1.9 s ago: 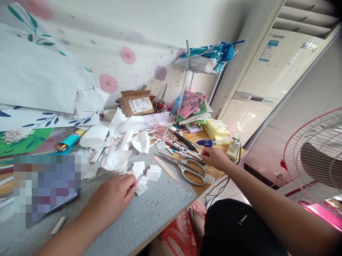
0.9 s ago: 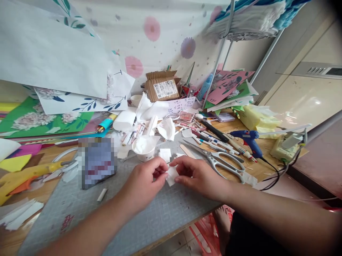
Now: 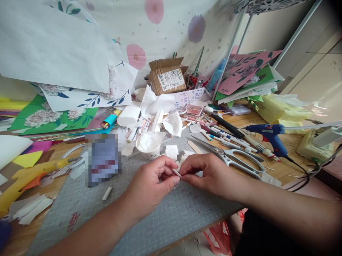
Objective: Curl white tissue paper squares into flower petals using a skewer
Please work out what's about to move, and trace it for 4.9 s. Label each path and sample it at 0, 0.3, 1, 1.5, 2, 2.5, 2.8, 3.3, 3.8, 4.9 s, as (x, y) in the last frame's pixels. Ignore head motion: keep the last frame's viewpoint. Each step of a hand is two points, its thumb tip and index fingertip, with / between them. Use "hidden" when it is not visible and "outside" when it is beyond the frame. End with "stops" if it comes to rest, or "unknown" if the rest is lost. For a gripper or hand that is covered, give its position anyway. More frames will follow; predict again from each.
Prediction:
white tissue paper square: (177, 173) (180, 177) (178, 178) (181, 173) (183, 173) (181, 183) (182, 177) (181, 175) (183, 183) (178, 181)
left hand: (178, 177)/(178, 170) (177, 172)/(178, 172) (175, 171)/(173, 173) (173, 175)/(174, 169) (179, 174)/(176, 178) (182, 180)/(178, 182) (182, 180)/(181, 175) (180, 177)/(178, 175) (178, 184)/(188, 183) (182, 182)/(177, 188)
right hand: (181, 178)/(181, 182) (184, 178)/(183, 183) (187, 184)/(184, 184) (185, 174)/(189, 174) (184, 170)/(188, 171) (184, 190)/(181, 189) (184, 187)/(179, 186) (185, 179)/(183, 182) (185, 181)/(184, 187) (191, 184)/(187, 189)

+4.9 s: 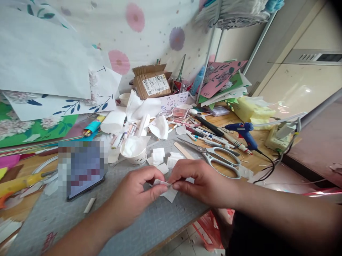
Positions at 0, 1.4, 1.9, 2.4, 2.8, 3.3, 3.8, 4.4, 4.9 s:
flat pointed wooden stick: (184, 151) (184, 142) (219, 151) (216, 158) (216, 159) (219, 159) (219, 153) (221, 163) (222, 188)
white tissue paper square: (162, 183) (153, 178) (154, 179) (154, 180) (155, 181) (156, 182) (158, 183) (159, 182) (162, 182)
left hand: (166, 183)/(162, 189) (164, 179)/(162, 183) (163, 180)/(162, 186) (165, 182)/(162, 187) (166, 183)/(163, 188) (168, 185)/(164, 187) (169, 186)/(163, 188) (167, 180)/(160, 177) (165, 180)/(159, 189)
right hand: (174, 183)/(171, 189) (192, 154)/(193, 156) (192, 171)/(186, 170) (191, 176)/(186, 177) (191, 178)/(184, 178) (190, 181)/(185, 179) (183, 180)/(181, 176) (178, 183)/(182, 181) (174, 191)/(176, 192)

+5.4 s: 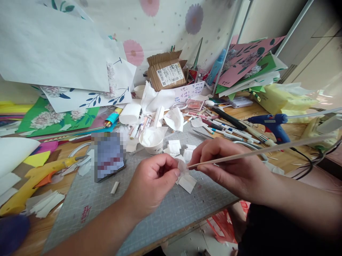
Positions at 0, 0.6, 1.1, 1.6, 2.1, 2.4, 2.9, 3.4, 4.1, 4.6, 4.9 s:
flat pointed wooden stick: (259, 151) (255, 130) (245, 142) (234, 148) (244, 132) (250, 132) (257, 134) (270, 134) (254, 147) (243, 145) (241, 143)
white tissue paper square: (183, 167) (195, 153) (187, 162) (180, 166) (198, 157) (206, 157) (212, 160) (217, 162) (194, 174) (181, 170) (181, 169)
thin white tissue square: hidden (176, 161) (177, 162) (178, 162) (179, 163) (180, 164) (182, 163) (151, 135) hidden hidden hidden
left hand: (181, 170)/(178, 176) (169, 164)/(166, 171) (184, 169)/(185, 175) (178, 166)/(177, 174) (172, 167)/(170, 174) (175, 164)/(173, 166) (179, 168)/(177, 171) (149, 131)/(141, 132) (199, 177)/(193, 176) (184, 164)/(183, 170) (186, 164)/(183, 170)
right hand: (200, 168)/(203, 169) (212, 147)/(215, 148) (201, 162)/(203, 161) (191, 165)/(191, 164) (208, 151)/(210, 151) (215, 151)/(217, 153) (221, 154)/(223, 156) (230, 152)/(227, 156) (213, 171)/(215, 170) (207, 168)/(213, 165) (204, 167)/(214, 165)

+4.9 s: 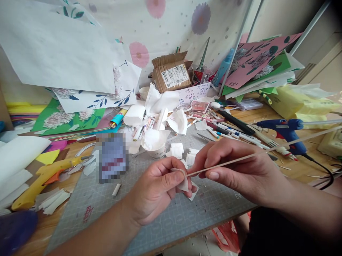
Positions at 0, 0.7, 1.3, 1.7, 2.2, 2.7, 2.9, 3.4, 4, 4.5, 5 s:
flat pointed wooden stick: (248, 156) (264, 161) (268, 161) (269, 158) (266, 168) (263, 164) (256, 146) (255, 129) (190, 103) (185, 108) (223, 145)
white tissue paper square: (182, 178) (182, 180) (183, 180) (184, 180) (187, 178) (185, 171) (186, 163) (191, 152) (145, 143) (156, 140) hidden
thin white tissue square: hidden hidden hidden hidden hidden hidden (178, 166) (149, 138) hidden hidden hidden
left hand: (187, 173)/(185, 178) (187, 173)/(183, 179) (189, 174)/(182, 178) (190, 175)/(183, 179) (187, 177)/(185, 186) (184, 174)/(181, 180) (177, 168)/(174, 174) (134, 137)/(138, 138) (132, 137)/(139, 136) (146, 144)/(155, 138) (154, 146)/(158, 143)
right hand: (206, 179)/(217, 178) (208, 182)/(212, 182) (209, 182)/(213, 182) (207, 181)/(212, 179) (206, 183)/(206, 183) (202, 176)/(200, 177) (203, 163)/(205, 163) (209, 144)/(210, 146) (163, 129)/(164, 132) (167, 129)/(168, 132) (198, 165)/(199, 165)

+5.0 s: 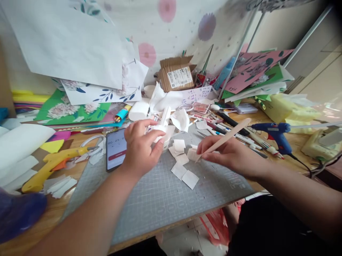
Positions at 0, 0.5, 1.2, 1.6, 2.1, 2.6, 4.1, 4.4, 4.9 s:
flat pointed wooden stick: (223, 139) (214, 164) (216, 166) (216, 154) (237, 136) (234, 135) (235, 135) (237, 136) (243, 144)
white tissue paper square: (190, 179) (191, 184) (186, 181) (192, 177) (192, 168) (194, 168) (194, 168) (194, 168) (192, 166)
left hand: (161, 139)/(165, 136) (187, 169)/(195, 174) (187, 187)/(190, 181) (188, 176)/(189, 182) (192, 166)/(187, 166) (194, 164)/(189, 164) (194, 168)/(188, 170) (194, 168)/(189, 170) (194, 161)/(189, 166)
right hand: (201, 156)/(202, 156) (201, 183)/(200, 186) (205, 181)/(202, 186) (200, 171)/(198, 173) (216, 153)/(215, 155) (214, 153)/(212, 155) (208, 153)/(207, 156) (208, 155)/(208, 157) (205, 162)/(201, 160)

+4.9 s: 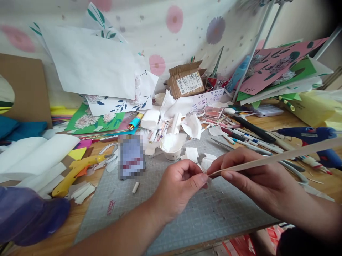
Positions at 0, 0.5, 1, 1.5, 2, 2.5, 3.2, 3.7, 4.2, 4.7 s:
flat pointed wooden stick: (273, 158) (279, 162) (280, 164) (273, 156) (274, 157) (295, 168) (272, 144) (258, 147) (285, 101) (206, 104)
white tissue paper square: (207, 178) (204, 173) (202, 170) (205, 173) (205, 172) (204, 169) (211, 171) (206, 171) (197, 164) (187, 159)
thin white tissue square: hidden hidden hidden hidden hidden hidden hidden hidden (215, 129) (167, 143)
left hand: (210, 174)/(204, 179) (204, 165)/(202, 172) (205, 172)/(201, 174) (207, 171)/(202, 175) (204, 169)/(200, 174) (206, 169)/(200, 176) (203, 170)/(201, 177) (204, 171)/(203, 178) (196, 165)/(193, 170) (195, 169)/(188, 174)
right hand: (223, 176)/(218, 174) (219, 175)/(218, 172) (221, 176)/(218, 174) (222, 173)/(222, 171) (223, 176)/(223, 172) (225, 183)/(226, 182) (227, 164)/(227, 165) (218, 165)/(218, 167) (237, 114)/(238, 117) (180, 128)/(179, 131)

